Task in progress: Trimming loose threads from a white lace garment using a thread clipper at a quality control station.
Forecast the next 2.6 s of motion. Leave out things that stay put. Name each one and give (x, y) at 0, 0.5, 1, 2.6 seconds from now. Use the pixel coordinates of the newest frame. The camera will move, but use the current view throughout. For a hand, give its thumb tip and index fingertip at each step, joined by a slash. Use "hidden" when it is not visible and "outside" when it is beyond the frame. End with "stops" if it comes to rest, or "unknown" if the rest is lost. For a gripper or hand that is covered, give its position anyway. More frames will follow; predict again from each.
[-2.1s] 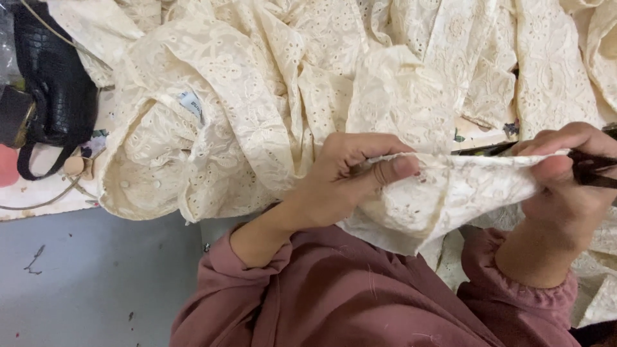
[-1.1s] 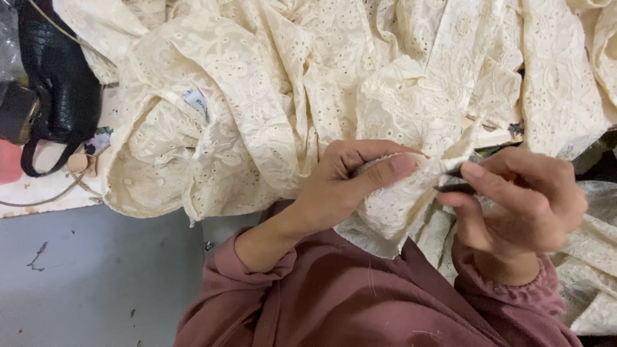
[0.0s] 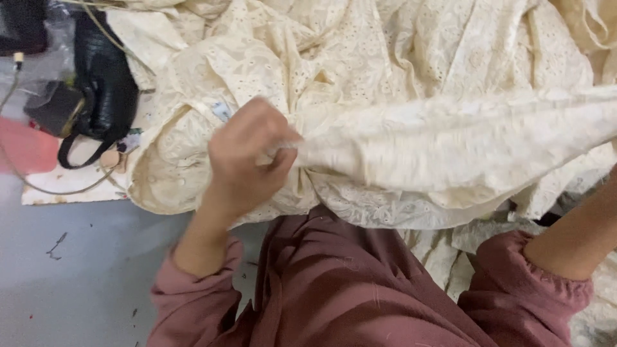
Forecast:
white lace garment: (318, 135) (295, 138) (289, 137) (282, 141)
black thread clipper: (531, 156) (494, 155) hidden (462, 183)
left hand: (287, 141)/(287, 154) (367, 166)/(384, 160) (398, 183)/(417, 174) (369, 153)/(375, 157)
right hand: (553, 123)/(579, 111) (441, 156)/(436, 157) (440, 204)/(439, 172) (435, 146)/(436, 159)

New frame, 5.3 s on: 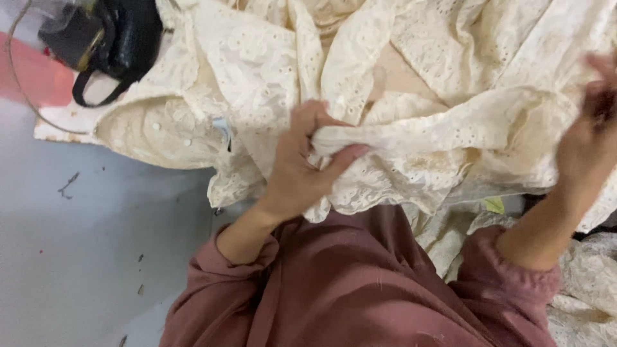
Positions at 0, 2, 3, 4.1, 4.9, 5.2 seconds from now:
white lace garment: (323, 130) (345, 161) (370, 172) (383, 253) (470, 183) (456, 145)
black thread clipper: (603, 104) (596, 98) (499, 206) outside (584, 186) (558, 179)
left hand: (363, 155)/(346, 130) (318, 154)/(330, 174) (321, 164)/(341, 184) (351, 269)/(299, 261) (464, 180)/(440, 165) (489, 140)/(467, 124)
right hand: (586, 94)/(574, 82) (564, 108)/(573, 83) (494, 157)/(492, 168) (586, 247)/(588, 225) (527, 173)/(516, 122) (507, 150)/(511, 142)

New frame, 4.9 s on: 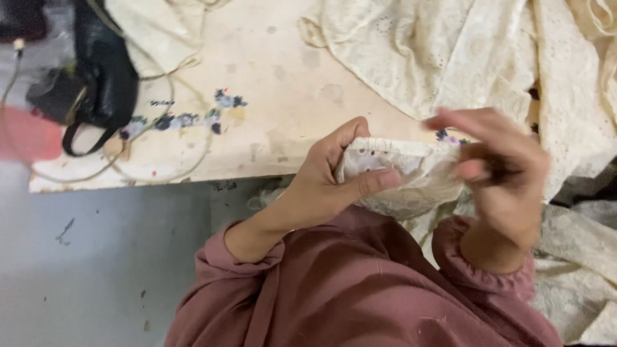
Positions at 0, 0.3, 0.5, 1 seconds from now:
white lace garment: (400, 178) (401, 145) (399, 139) (397, 125)
black thread clipper: (501, 171) (489, 167) (477, 151) (450, 116)
left hand: (395, 176)/(376, 165) (422, 139)/(403, 128) (415, 128)/(387, 129) (403, 112)/(377, 108)
right hand: (458, 164)/(446, 122) (448, 145)/(450, 138) (436, 151)/(436, 137) (437, 119)/(459, 101)

